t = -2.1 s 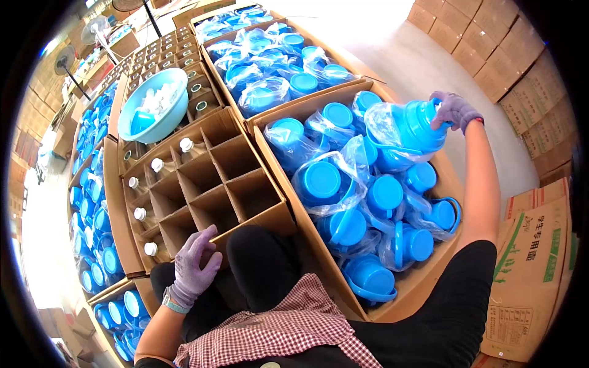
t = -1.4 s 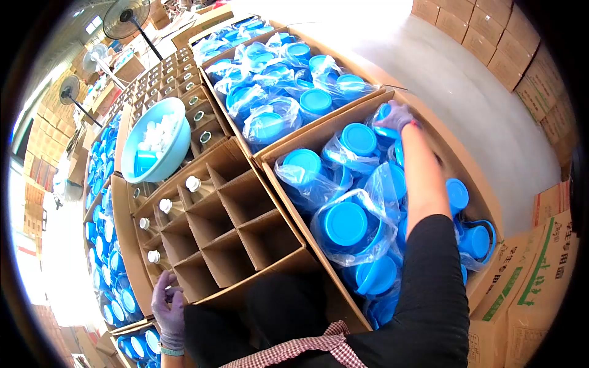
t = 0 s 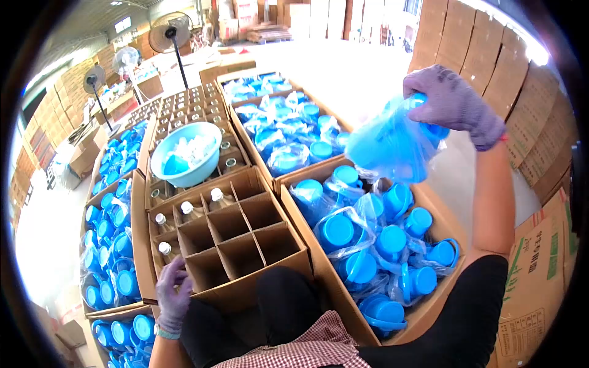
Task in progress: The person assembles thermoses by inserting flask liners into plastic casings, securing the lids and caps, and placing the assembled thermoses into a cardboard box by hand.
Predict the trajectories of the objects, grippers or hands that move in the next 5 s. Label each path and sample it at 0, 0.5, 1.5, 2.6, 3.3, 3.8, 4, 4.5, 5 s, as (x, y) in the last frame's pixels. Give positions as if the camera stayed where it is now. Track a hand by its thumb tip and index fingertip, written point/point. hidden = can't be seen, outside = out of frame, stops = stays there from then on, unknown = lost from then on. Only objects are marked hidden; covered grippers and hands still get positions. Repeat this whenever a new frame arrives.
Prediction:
blue thermos casing in clear plastic bag: (388, 150) (188, 364) (244, 319) (219, 313) (216, 311) (222, 309) (219, 311) (225, 315) (225, 315)
blue thermos shoulder lid: (425, 115) (164, 283) (211, 273) (170, 267) (165, 273) (163, 270) (168, 266) (116, 272) (117, 309)
silver glass flask liner with white stopper: (168, 251) (168, 251) (168, 251) (168, 251) (168, 251) (168, 251) (168, 251) (168, 251) (155, 255)
left hand: (186, 280)/(180, 257) (152, 363)/(165, 273) outside/(233, 364) (157, 326)/(168, 299) (144, 303)/(148, 281) (161, 349)/(172, 324) (149, 258)/(171, 245) (98, 282)/(111, 263) (93, 313)/(105, 284)
right hand: (417, 115)/(412, 96) (138, 247)/(99, 193) outside (214, 275)/(214, 265) (202, 271)/(193, 262) (214, 263)/(208, 247) (179, 263)/(176, 242) (175, 275)/(164, 267) (134, 241)/(122, 212)

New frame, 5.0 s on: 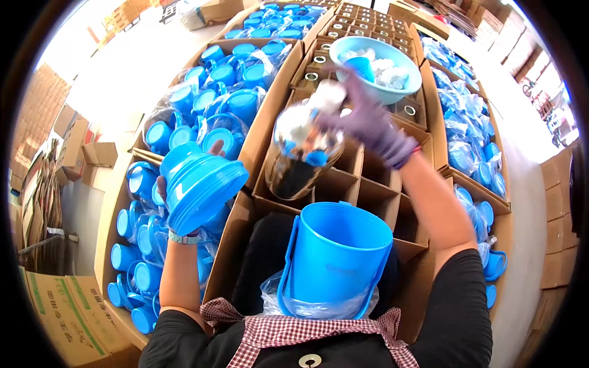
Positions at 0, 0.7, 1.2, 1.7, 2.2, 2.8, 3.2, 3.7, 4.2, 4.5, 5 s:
blue thermos casing in clear plastic bag: (333, 264) (333, 264) (333, 264) (338, 270) (335, 274) (320, 271) (325, 327) (301, 355) (285, 363) (316, 356) (301, 360)
blue thermos shoulder lid: (201, 187) (238, 214) (352, 139) (365, 198) (364, 205) (355, 202) (347, 323) outside outside outside outside
silver glass flask liner with white stopper: (304, 147) (391, 133) (355, 215) (363, 194) (371, 171) (365, 166) (374, 281) outside outside outside outside
left hand: (153, 174)/(205, 141) (198, 144)/(268, 181) (309, 103)/(341, 111) (359, 176)/(380, 176) (354, 199)/(364, 178) (350, 190)/(361, 177) (366, 225)/(372, 177) outside/(325, 331) outside/(314, 336) outside/(329, 326) outside/(329, 337)
right hand: (316, 120)/(325, 72) (413, 24)/(411, 24) (368, 184)/(366, 169) (380, 168)/(377, 149) (361, 222)/(388, 151) (334, 278)/(368, 215) outside outside outside outside outside

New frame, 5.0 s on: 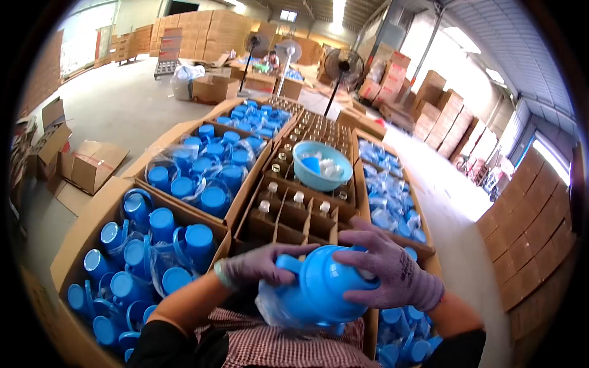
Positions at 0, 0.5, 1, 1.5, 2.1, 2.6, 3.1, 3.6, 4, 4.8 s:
blue thermos casing in clear plastic bag: (302, 296) (308, 285) (302, 252) (310, 262) (289, 267) (313, 296) (329, 321) (428, 289) (432, 268) (415, 269)
blue thermos shoulder lid: (341, 279) (322, 241) (226, 187) (257, 192) (250, 202) (351, 288) (381, 346) (434, 327) (448, 263) hidden
silver glass flask liner with white stopper: (366, 272) (329, 214) hidden hidden (235, 174) (374, 283) (398, 354) hidden hidden hidden
blue cup cap: (408, 256) (408, 256) (408, 256) (408, 256) (408, 256) (408, 256) (408, 256) (408, 256) (408, 256) (417, 248)
left hand: (303, 284)/(320, 248) (276, 264)/(274, 231) (207, 231)/(245, 221) (234, 238)/(261, 234) (221, 244)/(242, 238) (309, 282)/(319, 264) (382, 320)/(389, 300) (411, 338)/(429, 330) (226, 219)/(224, 211) (277, 221)/(273, 215)
right hand: (350, 276)/(348, 246) (375, 261)/(388, 232) (356, 289)/(364, 275) (323, 291)/(324, 284) (326, 297)/(324, 290) (332, 305)/(342, 283) outside/(398, 334) (438, 312)/(451, 306) (449, 265)/(451, 253) (415, 250)/(425, 240)

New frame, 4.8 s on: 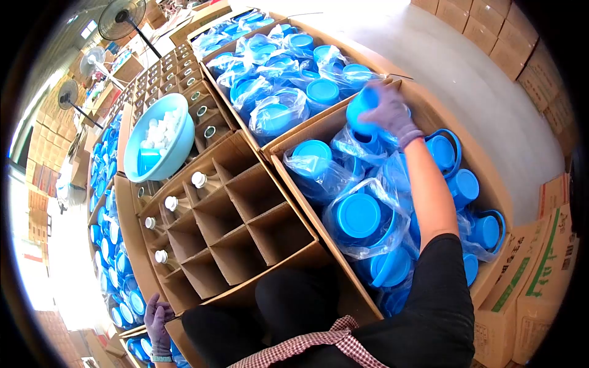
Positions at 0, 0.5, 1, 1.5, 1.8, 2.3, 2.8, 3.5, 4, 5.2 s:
blue cup cap: (364, 110) (402, 107) stops
blue thermos casing in clear plastic bag: (359, 147) (358, 149) (357, 170) outside (241, 356) (240, 358) (232, 344) (225, 334) (231, 326) (243, 322)
blue thermos shoulder lid: (364, 137) (365, 136) (386, 74) hidden (179, 356) (172, 362) (162, 339) (151, 317) (156, 311) (130, 270)
silver glass flask liner with white stopper: (203, 183) (203, 183) (203, 183) (203, 183) (203, 183) (203, 183) (203, 183) (203, 183) (203, 183) (152, 205)
left hand: (159, 307)/(156, 295) (160, 317)/(159, 308) (158, 334)/(156, 321) outside outside/(169, 358) outside (149, 340)/(165, 317) outside/(144, 335) outside/(156, 344) (111, 287)/(116, 262)
right hand: (364, 116)/(368, 86) (361, 125)/(364, 111) (292, 128)/(377, 102) unknown

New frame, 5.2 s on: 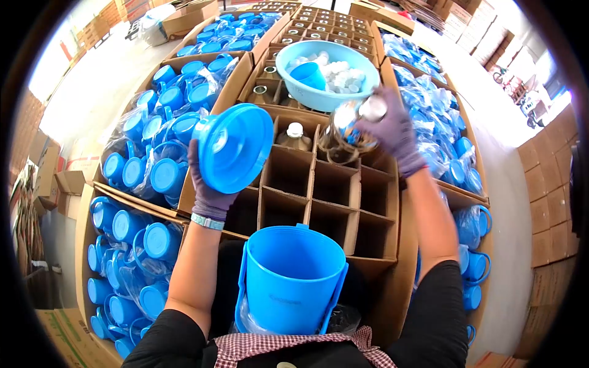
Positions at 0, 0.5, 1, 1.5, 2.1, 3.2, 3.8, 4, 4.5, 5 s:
blue thermos casing in clear plastic bag: (290, 283) (290, 283) (290, 283) (291, 296) (286, 299) (291, 309) (298, 345) (283, 351) (306, 334) (298, 337)
blue thermos shoulder lid: (232, 147) (182, 225) (228, 151) (302, 234) (290, 253) (311, 351) outside outside outside outside
silver glass flask liner with white stopper: (350, 131) (354, 172) (294, 241) (295, 227) (297, 206) (372, 308) hidden hidden hidden outside
left hand: (191, 142)/(227, 124) (177, 175)/(241, 186) (173, 130)/(241, 118) (279, 225)/(324, 198) (283, 257)/(296, 210) (254, 348)/(234, 275) outside outside outside/(256, 331) outside/(272, 347)
right hand: (356, 120)/(374, 92) outside (287, 202)/(303, 177) (329, 210)/(327, 183) (286, 283)/(316, 192) outside/(302, 325) outside outside outside outside

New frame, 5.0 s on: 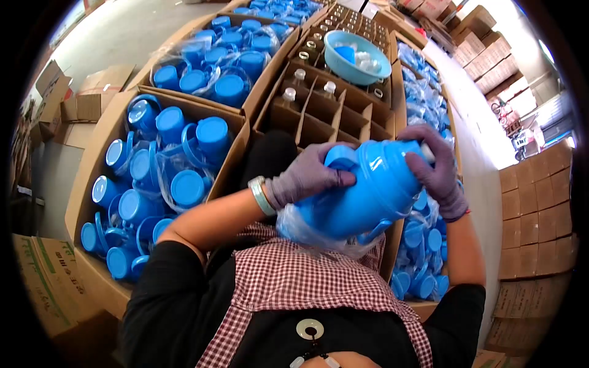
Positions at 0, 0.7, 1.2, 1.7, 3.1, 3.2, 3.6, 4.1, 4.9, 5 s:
blue thermos casing in clear plastic bag: (339, 204) (364, 223) (379, 212) (352, 137) (349, 114) (349, 108) (335, 154) (366, 230) (375, 225) (398, 209)
blue thermos shoulder lid: (393, 172) (412, 214) (413, 189) (287, 31) (273, 25) (280, 13) (343, 58) (352, 225) (432, 260) (440, 260)
silver glass flask liner with white stopper: (426, 154) (435, 211) (431, 169) hidden hidden hidden (345, 22) (338, 224) (449, 274) (451, 277)
left hand: (351, 189)/(356, 153) (435, 165)/(460, 147) (339, 195)/(343, 152) (240, 100)/(269, 88) (336, 140)/(330, 111) (329, 136)/(319, 108) (284, 150)/(293, 134) (330, 216)/(338, 175) (400, 229)/(420, 215) (412, 220)/(427, 213)
right hand: (407, 159)/(406, 138) (413, 215)/(422, 179) (450, 193)/(463, 148) (393, 204)/(405, 196) (375, 162)/(371, 146) (376, 165)/(370, 149) (378, 190)/(379, 174) (403, 247)/(415, 212) (429, 287)/(457, 244) (434, 284)/(465, 251)

